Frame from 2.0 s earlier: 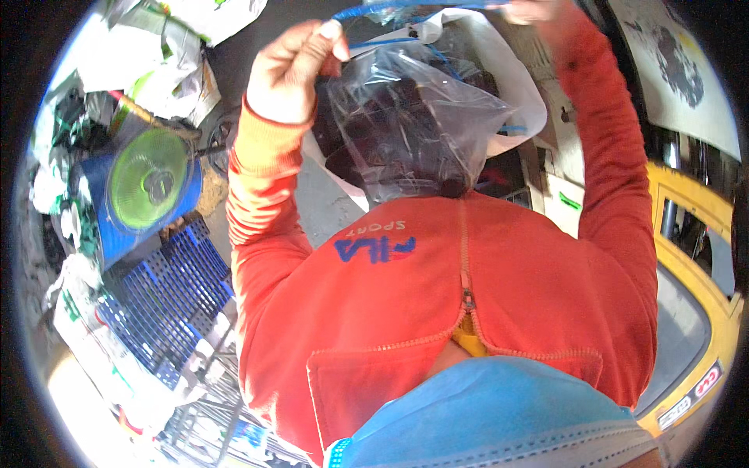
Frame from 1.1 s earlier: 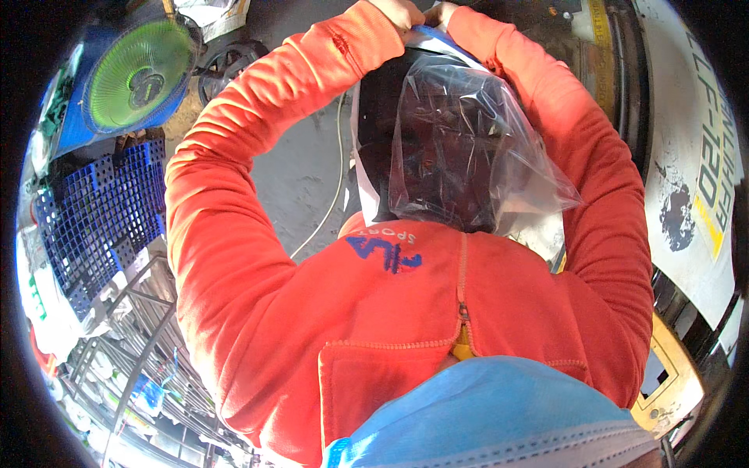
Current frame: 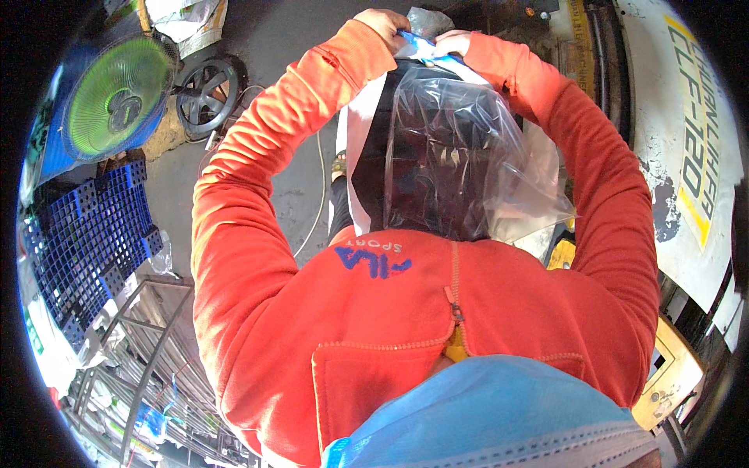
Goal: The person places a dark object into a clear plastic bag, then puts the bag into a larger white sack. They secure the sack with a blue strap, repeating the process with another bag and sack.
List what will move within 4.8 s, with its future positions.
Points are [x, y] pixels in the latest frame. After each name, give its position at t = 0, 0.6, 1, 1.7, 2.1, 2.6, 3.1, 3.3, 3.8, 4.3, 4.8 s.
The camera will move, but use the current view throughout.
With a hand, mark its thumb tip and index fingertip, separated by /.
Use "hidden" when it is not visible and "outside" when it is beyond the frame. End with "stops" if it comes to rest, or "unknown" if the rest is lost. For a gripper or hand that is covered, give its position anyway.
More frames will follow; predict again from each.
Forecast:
blue plastic strap: [421, 48] [423, 39] [427, 39] [408, 46] [417, 27] [475, 42] [535, 118] [557, 44] [507, 93] [577, 171] [574, 207]
left hand: [412, 46]/[406, 30] [408, 43]/[406, 29] [410, 47]/[412, 33] [409, 55]/[405, 47] [404, 43]/[405, 37] [411, 54]/[425, 32] outside [446, 15]/[471, 14] [441, 111]/[443, 133] [459, 148]/[463, 142] [470, 158]/[449, 170]
right hand: [438, 63]/[428, 65] [439, 56]/[436, 58] [432, 34]/[420, 40] [421, 74]/[406, 65] [433, 44]/[433, 38] outside [671, 143]/[658, 128] [690, 172]/[684, 162] [648, 164]/[644, 157] [656, 228]/[655, 220] [669, 253]/[672, 243]

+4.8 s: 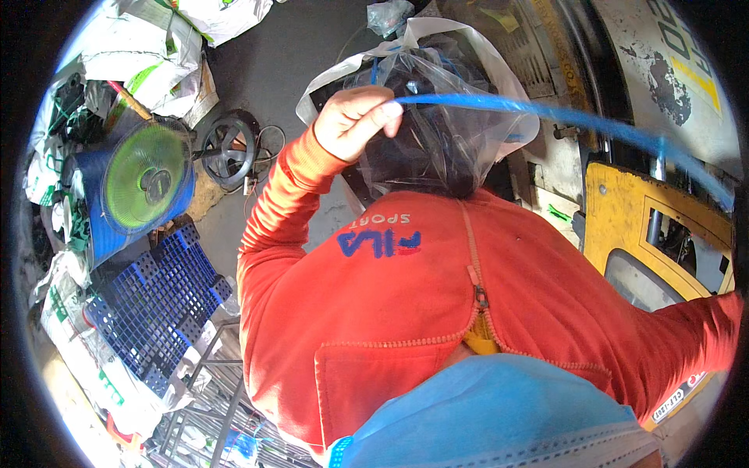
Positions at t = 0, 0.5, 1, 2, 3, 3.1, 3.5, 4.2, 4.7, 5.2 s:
blue plastic strap: [550, 112] [349, 82] [391, 146] [443, 190] [451, 185] [456, 186] [527, 213] [450, 170] [433, 175] [439, 175]
large white sack of bagged dark parts: [421, 111] [421, 111] [421, 111] [421, 111] [421, 111] [421, 111] [408, 143] [416, 140] [417, 143] [418, 136]
left hand: [386, 107]/[387, 125] [313, 66]/[323, 120] [357, 119]/[361, 168] [398, 169]/[393, 193] [401, 185]/[395, 185] [402, 182]/[395, 181] [402, 173]/[402, 168] [413, 160]/[404, 152] [413, 175]/[406, 153] [406, 170]/[405, 152]
right hand: [692, 132]/[690, 121] [370, 114]/[354, 101] [392, 159]/[387, 146] [502, 205]/[496, 203] [504, 196]/[497, 188] [519, 206]/[513, 200] [634, 276]/[637, 266] [410, 218]/[403, 209] [422, 214]/[418, 206] [413, 208]/[400, 199]

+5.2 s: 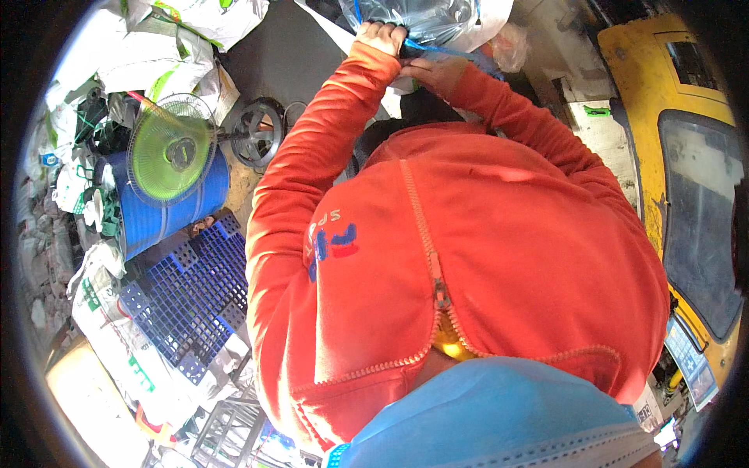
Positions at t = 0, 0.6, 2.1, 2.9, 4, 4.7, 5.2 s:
blue plastic strap: [442, 50] [430, 51] [430, 87] [430, 61] [428, 64] [438, 63] [418, 50]
large white sack of bagged dark parts: [412, 26] [418, 29] [409, 32] [406, 31] [390, 27] stops
left hand: [408, 54]/[400, 34] [417, 60]/[404, 36] [411, 83]/[412, 78] [416, 65]/[402, 58] [412, 65]/[397, 55] [410, 65]/[396, 56] [399, 51]/[387, 39]
right hand: [423, 80]/[407, 73] [451, 83]/[437, 72] [425, 65]/[414, 60] [433, 56]/[422, 50] [453, 64]/[431, 57] [456, 62]/[446, 55] [438, 61]/[427, 55]

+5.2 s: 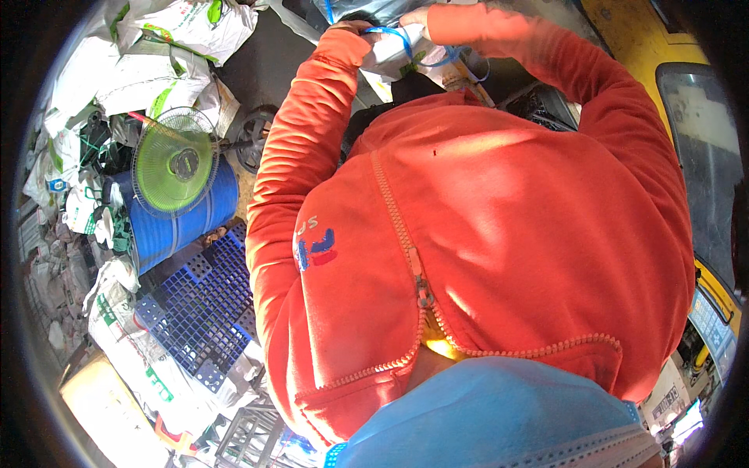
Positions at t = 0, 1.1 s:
right hand: [421, 42]/[410, 38] [400, 36]/[398, 30]

